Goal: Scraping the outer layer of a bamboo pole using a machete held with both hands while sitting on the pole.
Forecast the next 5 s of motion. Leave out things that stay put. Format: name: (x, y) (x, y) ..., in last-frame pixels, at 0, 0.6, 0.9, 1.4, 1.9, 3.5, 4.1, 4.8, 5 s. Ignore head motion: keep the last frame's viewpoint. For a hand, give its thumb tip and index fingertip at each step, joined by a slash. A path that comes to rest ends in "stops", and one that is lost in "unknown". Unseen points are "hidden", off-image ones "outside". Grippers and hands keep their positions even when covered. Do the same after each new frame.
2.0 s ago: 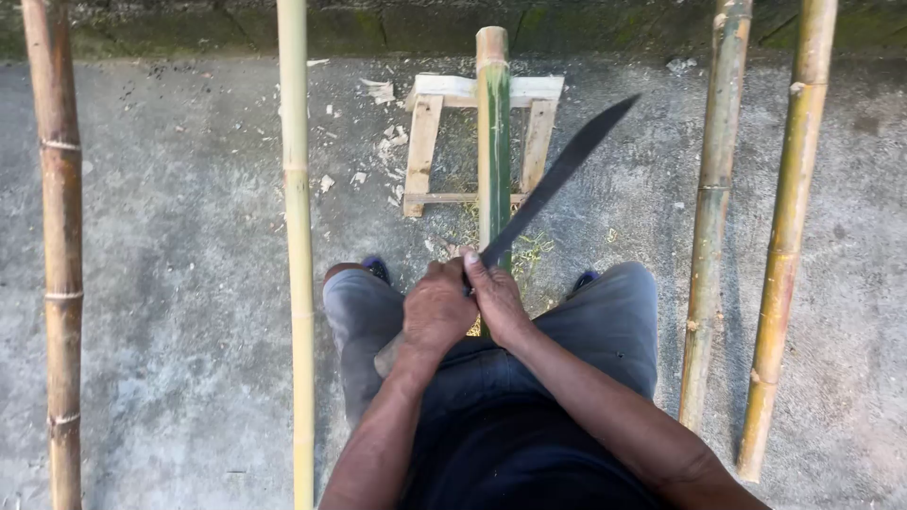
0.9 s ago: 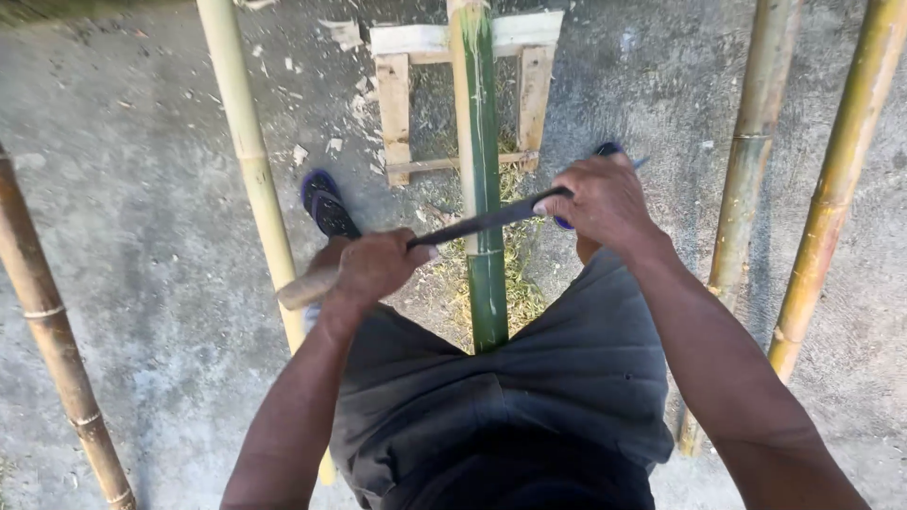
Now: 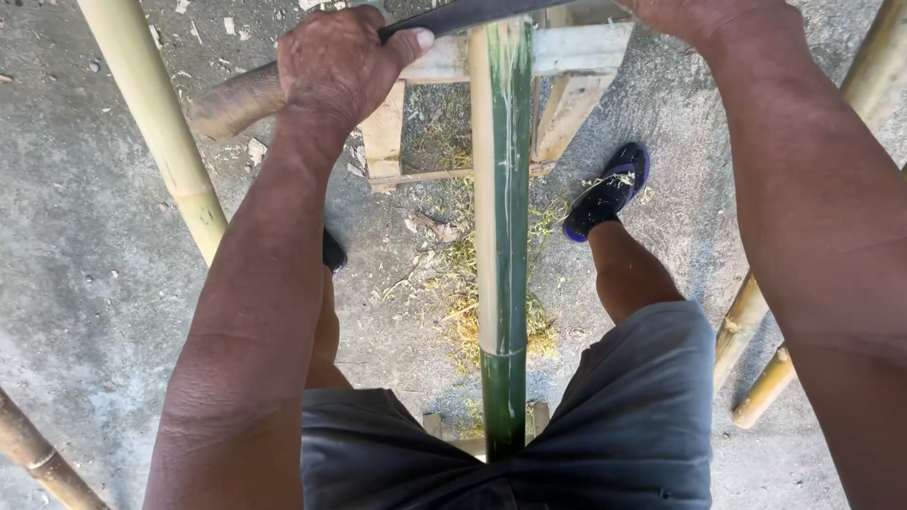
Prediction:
machete with wooden handle: (446, 17) (460, 61) (460, 112) (460, 268) (468, 386) (404, 38) (407, 45) (403, 33) (410, 72)
left hand: (430, 43)/(383, 57) (431, 89)/(383, 109) (427, 140)/(380, 156) (436, 295)/(386, 293) (449, 412)/(401, 399) (336, 70)/(303, 76) (350, 60)/(307, 73) (357, 70)/(307, 97) (360, 82)/(317, 102)
right hand: outside (581, 29)/(606, 9) (570, 99)/(598, 79) (567, 263)/(598, 244) (563, 387)/(596, 360) (538, 19)/outside (536, 39)/(565, 18) (537, 45)/(557, 24) (541, 64)/(563, 43)

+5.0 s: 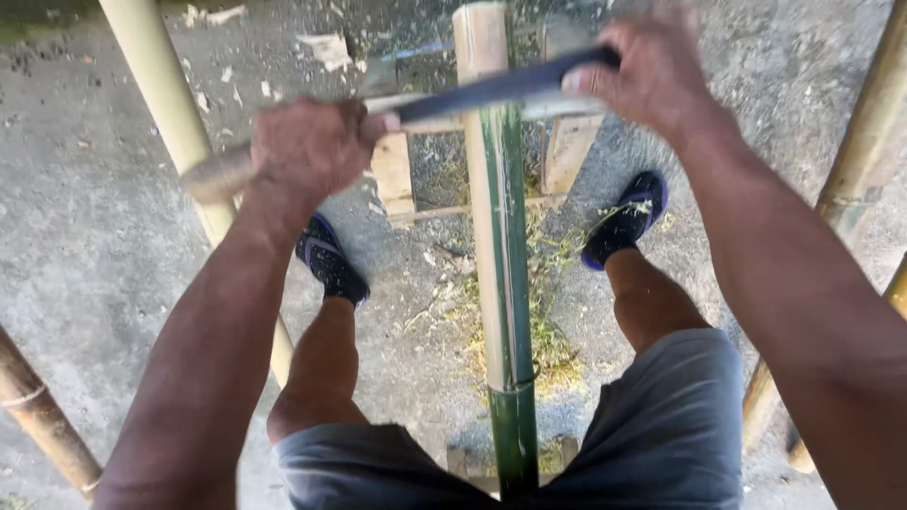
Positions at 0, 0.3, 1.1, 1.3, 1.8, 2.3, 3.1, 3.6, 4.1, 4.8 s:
machete with wooden handle: (442, 103) (446, 109) (460, 191) (466, 237) (473, 356) (482, 413) (438, 115) (460, 192) (469, 368) (472, 392)
left hand: (397, 118)/(356, 136) (393, 123)/(355, 141) (409, 225)/(376, 235) (416, 272)/(384, 274) (430, 392)/(398, 384) (437, 444)/(407, 432) (400, 146)/(352, 164) (420, 221)/(372, 233) (441, 396)/(399, 391) (439, 411)/(412, 398)
right hand: (569, 89)/(590, 67) (566, 91)/(592, 63) (570, 175)/(602, 144) (574, 225)/(605, 196) (572, 342)/(602, 316) (578, 398)/(607, 375) (569, 142)/(587, 114) (576, 180)/(588, 152) (573, 360)/(600, 335) (572, 381)/(597, 350)

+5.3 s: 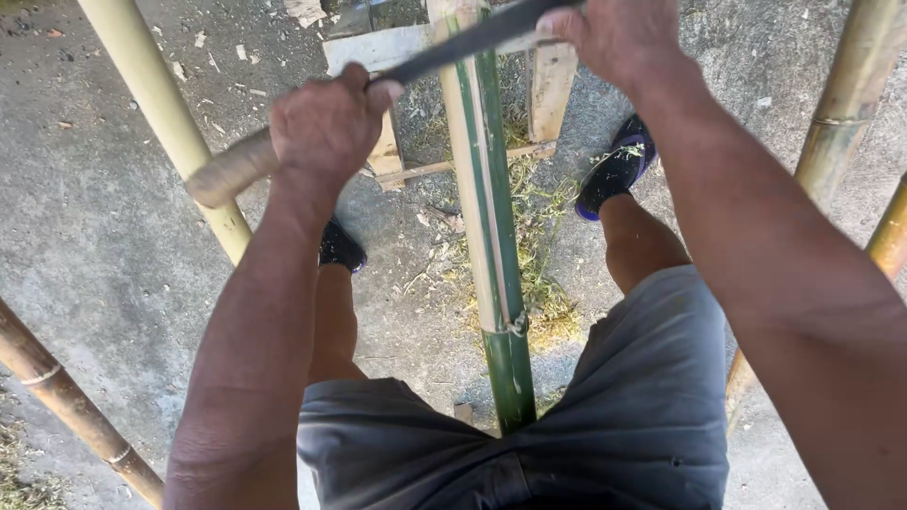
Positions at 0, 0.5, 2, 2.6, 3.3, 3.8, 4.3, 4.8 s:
machete with wooden handle: (429, 61) (437, 107) (470, 364) (424, 115) (401, 66) (389, 39) (384, 62) (389, 105)
left hand: (395, 95)/(353, 116) (399, 141)/(360, 165) (456, 395)/(426, 389) (393, 138)/(354, 171) (374, 69)/(339, 100) (366, 91)/(349, 117) (360, 107)/(355, 122) (357, 132)/(349, 168)

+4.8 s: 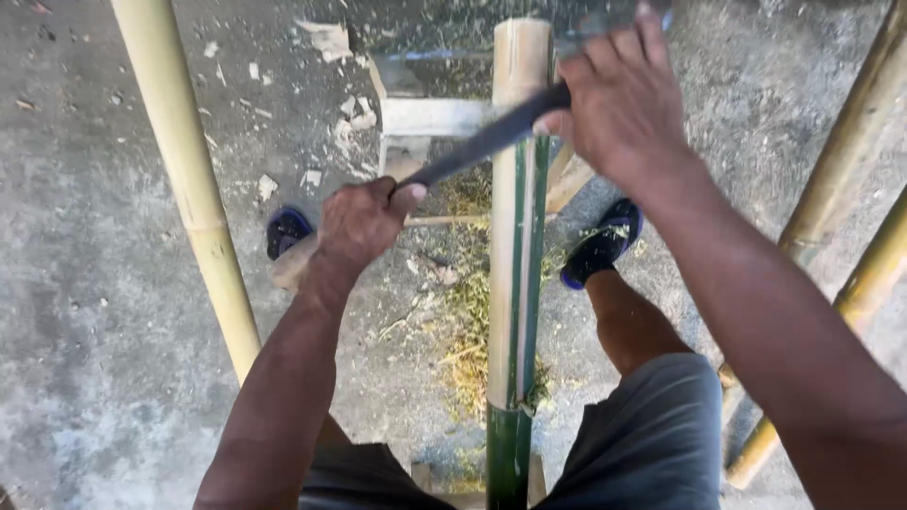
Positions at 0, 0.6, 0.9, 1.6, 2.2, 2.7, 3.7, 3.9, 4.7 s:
machete with wooden handle: (459, 159) (465, 99) (461, 100) (469, 136) (469, 263) (481, 404) (476, 114) (463, 91) (480, 145)
left hand: (421, 177)/(396, 204) (428, 136)/(393, 153) (432, 119)/(397, 139) (438, 164)/(408, 161) (438, 288)/(401, 288) (454, 417)/(419, 403) (425, 144)/(374, 161) (424, 121)/(378, 124) (424, 166)/(388, 174)
right hand: (547, 117)/(569, 72) (565, 89)/(582, 53) (575, 84)/(592, 56) (573, 119)/(588, 95) (566, 258)/(595, 220) (567, 413)/(597, 374) unknown

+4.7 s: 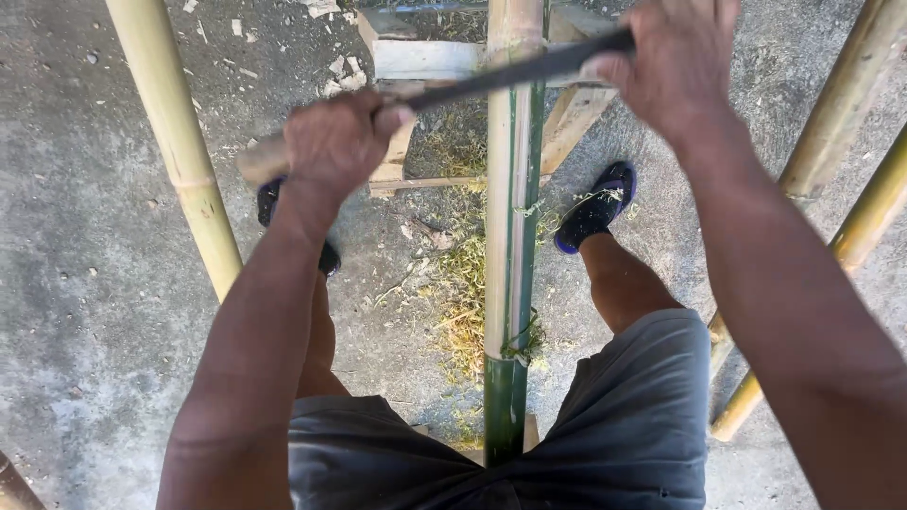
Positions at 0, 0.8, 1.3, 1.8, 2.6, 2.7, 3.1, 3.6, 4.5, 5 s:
machete with wooden handle: (468, 88) (480, 87) (472, 193) (461, 70) (471, 304) (473, 332) (481, 274) (479, 81) (487, 303) (495, 281)
left hand: (412, 108)/(375, 121) (414, 106)/(376, 122) (418, 204)/(379, 214) (400, 109)/(370, 124) (419, 321)/(390, 320) (418, 347)/(392, 342) (434, 294)/(400, 297) (451, 104)/(399, 114) (458, 325)/(415, 331) (455, 302)/(417, 296)
right hand: (587, 71)/(618, 52) (592, 78)/(635, 66) (581, 185)/(621, 162) (581, 44)/(593, 28) (565, 301)/(595, 277) (559, 332)/(593, 299) (568, 275)/(596, 244) (601, 120)/(626, 97) (581, 303)/(611, 272) (587, 280)/(613, 246)

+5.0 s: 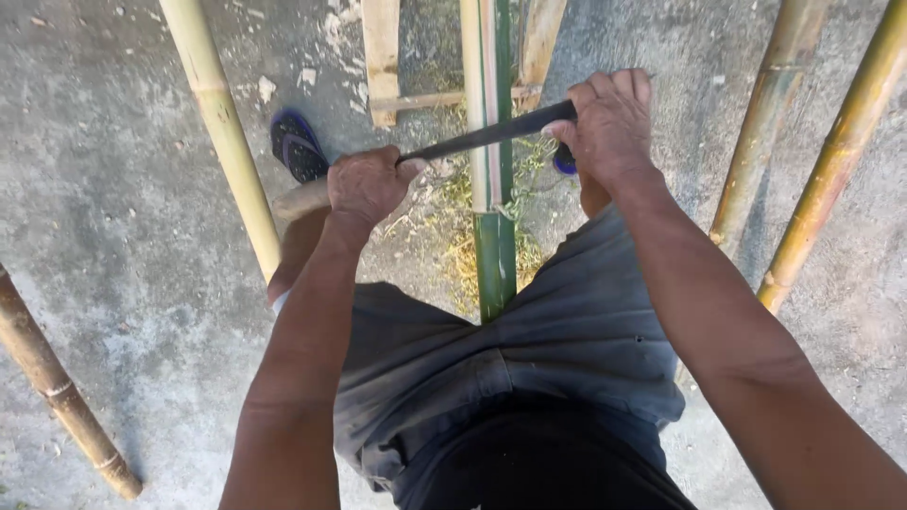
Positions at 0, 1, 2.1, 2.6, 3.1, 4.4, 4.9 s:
machete with wooden handle: (462, 143) (471, 200) (474, 140) (486, 180) (480, 188) (477, 162) (468, 185)
left hand: (426, 162)/(395, 170) (436, 217)/(411, 227) (450, 167)/(431, 191) (454, 202)/(437, 198) (465, 201)/(440, 202) (461, 177)/(433, 192) (452, 198)/(422, 208)
right hand: (546, 133)/(569, 101) (556, 197)/(576, 161) (699, 175)/(699, 170) (709, 172)/(705, 167) (705, 160)/(711, 157) (691, 165)/(701, 168) (690, 164)/(700, 161)

